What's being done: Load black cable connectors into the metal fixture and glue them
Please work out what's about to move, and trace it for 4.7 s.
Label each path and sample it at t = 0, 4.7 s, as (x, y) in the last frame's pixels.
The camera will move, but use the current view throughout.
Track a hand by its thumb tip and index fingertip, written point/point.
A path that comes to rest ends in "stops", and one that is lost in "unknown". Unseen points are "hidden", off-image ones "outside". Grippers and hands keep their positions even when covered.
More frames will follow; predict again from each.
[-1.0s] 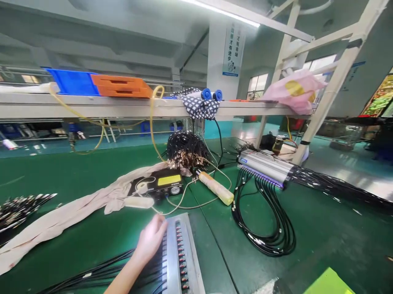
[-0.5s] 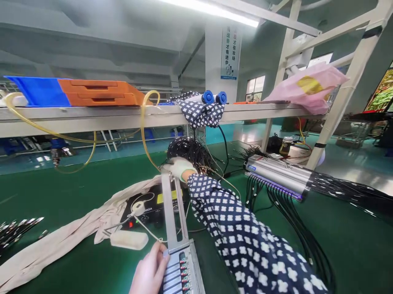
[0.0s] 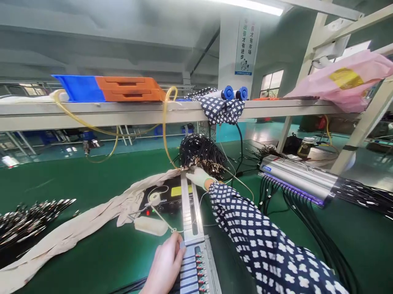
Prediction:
bundle of black cables with connectors: (129, 287) outside
left hand: (182, 245)/(182, 248) outside
right hand: (186, 171)/(188, 169) (208, 262)/(202, 260)

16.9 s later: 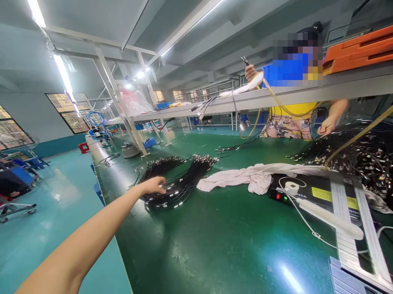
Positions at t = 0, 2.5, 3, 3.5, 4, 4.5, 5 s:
bundle of black cables with connectors: (161, 186) (180, 196) (211, 211) (244, 228) (248, 229) (256, 235) (265, 236)
left hand: (166, 190)/(165, 187) (193, 180)/(189, 196) unknown

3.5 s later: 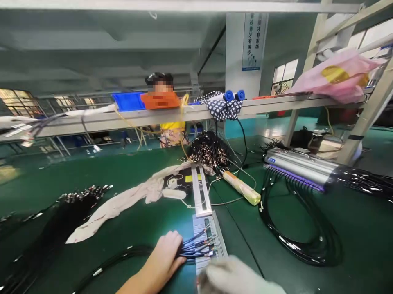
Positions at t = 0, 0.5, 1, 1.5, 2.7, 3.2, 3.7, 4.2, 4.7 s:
bundle of black cables with connectors: (132, 253) (132, 252) (142, 250) (146, 244) (144, 248) (149, 244) (146, 247) stops
left hand: (184, 260)/(185, 249) (179, 260)/(183, 267) (184, 261)/(182, 271) (190, 244)/(196, 244) (188, 265)/(194, 262) (190, 246)/(200, 242) (185, 257)/(199, 247) (182, 280)/(182, 287) (189, 262)/(191, 259)
right hand: (206, 277)/(203, 270) (214, 221)/(210, 219) (222, 228)/(217, 218) (221, 228)/(216, 221) (225, 239)/(218, 233) (224, 237)/(217, 233) (224, 239)/(218, 236) (226, 242)/(219, 238) (226, 242)/(219, 238)

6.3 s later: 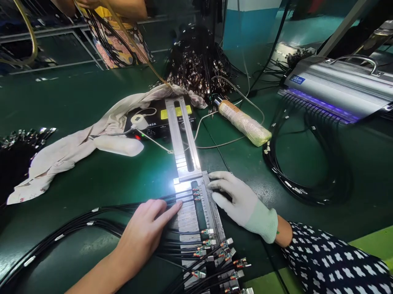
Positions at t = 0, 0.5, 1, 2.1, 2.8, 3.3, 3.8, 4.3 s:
bundle of black cables with connectors: (98, 218) (93, 223) (94, 222) (90, 225) (90, 223) (84, 226) (80, 230) (88, 223)
left hand: (161, 216)/(181, 203) (167, 223)/(175, 220) (162, 220)/(181, 209) (170, 236)/(174, 239) (161, 221)/(182, 215) (165, 241)/(181, 225) (171, 244)/(169, 248) (169, 230)/(185, 224)
right hand: (216, 194)/(208, 190) (216, 194)/(209, 191) (216, 194)/(209, 190) (221, 205)/(212, 199) (220, 204)/(211, 199) (220, 210)/(208, 206) (227, 215)/(218, 219) (225, 213)/(216, 218)

